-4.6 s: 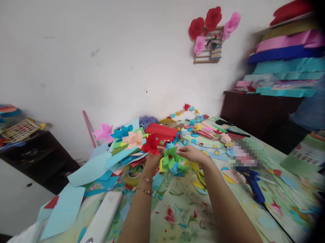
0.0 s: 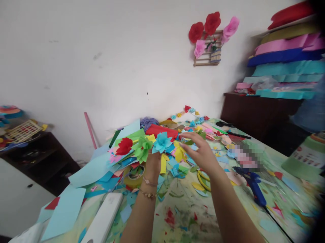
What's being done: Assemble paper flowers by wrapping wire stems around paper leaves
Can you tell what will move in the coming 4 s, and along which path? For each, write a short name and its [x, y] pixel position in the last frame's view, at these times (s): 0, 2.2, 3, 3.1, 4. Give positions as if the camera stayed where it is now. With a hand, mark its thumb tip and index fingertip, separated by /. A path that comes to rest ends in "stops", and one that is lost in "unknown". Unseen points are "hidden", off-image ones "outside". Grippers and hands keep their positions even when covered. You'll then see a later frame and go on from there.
left hand: [161, 145]/[158, 143] [168, 144]/[167, 149] [168, 145]/[168, 149] [168, 145]/[168, 148] [168, 145]/[169, 145]

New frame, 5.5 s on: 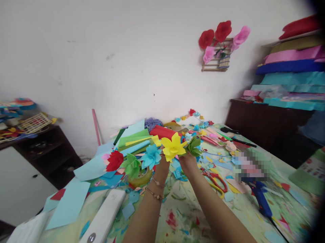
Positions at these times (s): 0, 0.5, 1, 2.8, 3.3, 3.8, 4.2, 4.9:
wire garland of multicolored paper flowers: [145, 160] [142, 165] [142, 160] hidden [141, 140] [146, 132] [140, 134] [161, 118]
left hand: [167, 156]/[171, 152] [170, 158]/[170, 155] [171, 149]/[172, 150] unknown
right hand: [178, 150]/[178, 147] [176, 151]/[177, 151] [194, 150]/[192, 148] [188, 153]/[191, 133] [191, 155]/[183, 158] unknown

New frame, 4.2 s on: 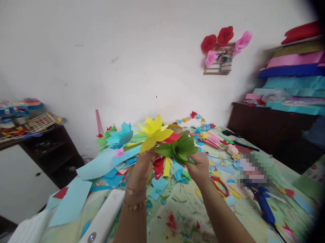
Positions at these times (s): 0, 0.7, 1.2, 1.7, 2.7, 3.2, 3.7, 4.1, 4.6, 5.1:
wire garland of multicolored paper flowers: [142, 135] [163, 120] [179, 108] [179, 112] [190, 106] [183, 111] [180, 148] [178, 125] [175, 131] [172, 141]
left hand: [160, 146]/[162, 145] [150, 154]/[149, 158] [141, 148]/[143, 149] [147, 151]/[143, 148] [150, 145]/[150, 144] [145, 146]/[143, 146] [130, 148]/[131, 146] [135, 150]/[134, 146] [149, 151]/[148, 147] [155, 144]/[157, 142]
right hand: [182, 155]/[178, 158] [203, 143]/[203, 144] [224, 141]/[227, 142] [223, 142]/[226, 144] [204, 145]/[205, 145] [210, 144]/[212, 146] [214, 149]/[214, 150] [213, 151]/[212, 152] [213, 150]/[214, 154] [205, 150]/[203, 149]

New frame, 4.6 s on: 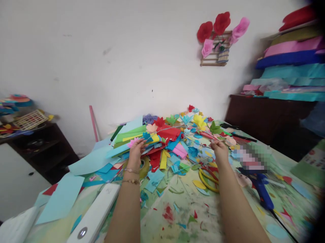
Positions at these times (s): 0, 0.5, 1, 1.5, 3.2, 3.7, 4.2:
wire garland of multicolored paper flowers: [171, 122] [167, 131] [150, 117] [142, 118] [161, 131] [156, 132] [162, 132]
left hand: [144, 143]/[143, 139] [149, 133]/[151, 132] [134, 126]/[134, 129] [123, 128]/[122, 132] [162, 139]/[162, 142] [166, 142]/[161, 142] [145, 135]/[138, 135]
right hand: [211, 141]/[211, 145] [202, 140]/[200, 140] [178, 143]/[179, 142] [167, 156]/[167, 158] unknown

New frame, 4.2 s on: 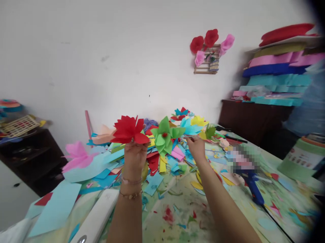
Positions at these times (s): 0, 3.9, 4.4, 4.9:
wire garland of multicolored paper flowers: [162, 135] [119, 157] [128, 155] [143, 163]
wire sprig with red and teal paper leaves: [180, 115] [151, 200] stops
single blue paper flower: hidden [205, 128] [203, 128] [220, 126]
left hand: [147, 139]/[140, 138] [100, 146]/[105, 148] [111, 142]/[116, 140] [134, 142]/[132, 148]
right hand: [186, 137]/[184, 139] [213, 131]/[206, 119] [211, 132]/[205, 119] [210, 132]/[214, 127]

